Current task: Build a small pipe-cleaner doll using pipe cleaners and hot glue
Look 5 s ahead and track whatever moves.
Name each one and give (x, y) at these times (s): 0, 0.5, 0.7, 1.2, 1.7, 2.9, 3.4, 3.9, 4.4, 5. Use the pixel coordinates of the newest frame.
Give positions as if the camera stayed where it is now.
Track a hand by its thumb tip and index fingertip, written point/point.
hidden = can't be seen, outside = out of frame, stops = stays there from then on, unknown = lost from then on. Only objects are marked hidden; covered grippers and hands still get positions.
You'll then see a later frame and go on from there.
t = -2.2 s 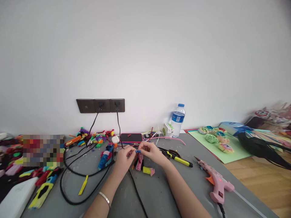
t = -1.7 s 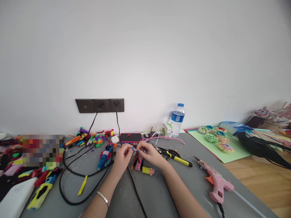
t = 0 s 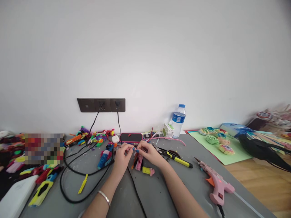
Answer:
short pink pipe cleaner: (135, 149) (136, 146) (137, 147) (136, 147) (136, 148) (137, 147) (136, 147) (136, 145) (136, 145) (135, 142)
right hand: (136, 149)/(138, 152) (138, 146)/(139, 149) (138, 145)/(139, 148) (138, 144)/(138, 148) (137, 148)/(139, 150) (138, 145)/(139, 148) (138, 148)/(140, 150) (141, 143)/(141, 146) (139, 144)/(142, 148) (140, 142)/(142, 146)

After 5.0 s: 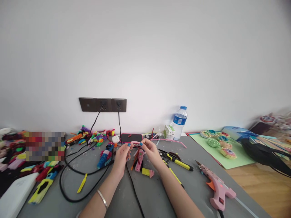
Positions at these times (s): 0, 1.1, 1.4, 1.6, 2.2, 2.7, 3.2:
bunch of long pink and red pipe cleaners: (170, 140) (170, 140) (170, 140) (170, 140) (170, 140) (151, 135) (176, 87)
right hand: (140, 143)/(142, 147) (137, 143)/(139, 148) (137, 144)/(139, 149) (140, 142)/(139, 146) (153, 136)/(151, 136) (156, 132)/(154, 130) (178, 91)/(175, 98)

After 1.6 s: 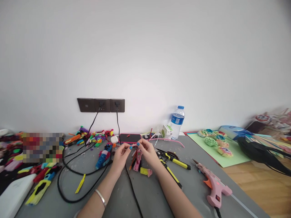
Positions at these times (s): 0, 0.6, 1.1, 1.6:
short pink pipe cleaner: (134, 145) (131, 143) (129, 142) (128, 142)
bunch of long pink and red pipe cleaners: (168, 140) (168, 140) (148, 135) (172, 87)
left hand: (132, 147)/(131, 149) (128, 145)/(128, 147) stops
right hand: (138, 142)/(138, 146) (151, 135)/(149, 136) (154, 132)/(152, 130) (174, 91)/(171, 98)

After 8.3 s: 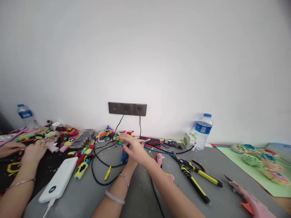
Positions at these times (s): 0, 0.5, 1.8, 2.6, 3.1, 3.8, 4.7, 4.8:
short pink pipe cleaner: hidden hidden (145, 142) (147, 147) (149, 149) (152, 152) (151, 147) (151, 146)
pale mint-white pipe cleaner: (112, 141) (135, 134) (155, 142) (153, 140) (158, 144) (168, 146) hidden hidden
right hand: (126, 144)/(118, 137) (139, 136)/(136, 133) (164, 137)/(160, 139) (159, 141)/(156, 142) (164, 139)/(160, 139) (167, 135)/(168, 138) (158, 144)/(155, 143) (155, 145)/(153, 146)

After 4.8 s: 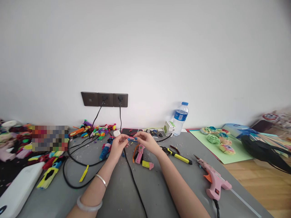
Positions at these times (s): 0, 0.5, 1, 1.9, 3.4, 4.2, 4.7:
short pink pipe cleaner: (132, 139) (131, 138) (130, 138) (132, 137) (142, 131) hidden hidden
yellow and pink pipe-cleaner doll piece: (148, 165) (148, 165) (148, 165) (148, 165) (147, 164) (137, 141) (139, 144)
left hand: (130, 139)/(129, 139) (129, 138)/(128, 137) (128, 138)/(126, 138) (129, 137)/(128, 135) (144, 164)/(147, 162) (137, 143)/(138, 140) (140, 144)/(141, 143)
right hand: (136, 138)/(134, 138) (135, 139)/(136, 141) (144, 136)/(142, 137) (136, 137)/(137, 140) (146, 129)/(146, 128) (141, 133)/(141, 133) (139, 136)/(138, 136)

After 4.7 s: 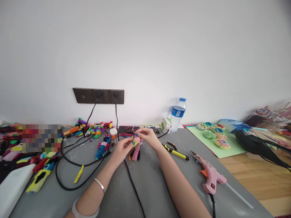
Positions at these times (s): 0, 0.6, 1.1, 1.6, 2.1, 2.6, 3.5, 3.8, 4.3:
short pink pipe cleaner: hidden hidden (143, 140) (150, 150) (155, 157) (155, 157) hidden hidden hidden
yellow and pink pipe-cleaner doll piece: (136, 142) (134, 138) (138, 143) (139, 146) (136, 144) (136, 141) (130, 135) stops
pink hot glue gun: (210, 172) (210, 172) (210, 172) (210, 172) (208, 173) (214, 170) (161, 139) (162, 140) (151, 144)
left hand: (136, 142)/(138, 140) (135, 140)/(135, 138) (139, 147)/(139, 143) (136, 148)/(137, 145) (134, 146)/(137, 145) (135, 143)/(136, 142) (130, 138)/(130, 136) (131, 140)/(131, 136) (128, 140)/(129, 137)
right hand: (135, 134)/(135, 134) (140, 134)/(141, 135) (145, 142)/(144, 141) (154, 148)/(156, 152) (199, 161)/(202, 170) (209, 176)/(212, 187) (160, 144)/(152, 147) (162, 146)/(153, 148) (151, 151)/(146, 156)

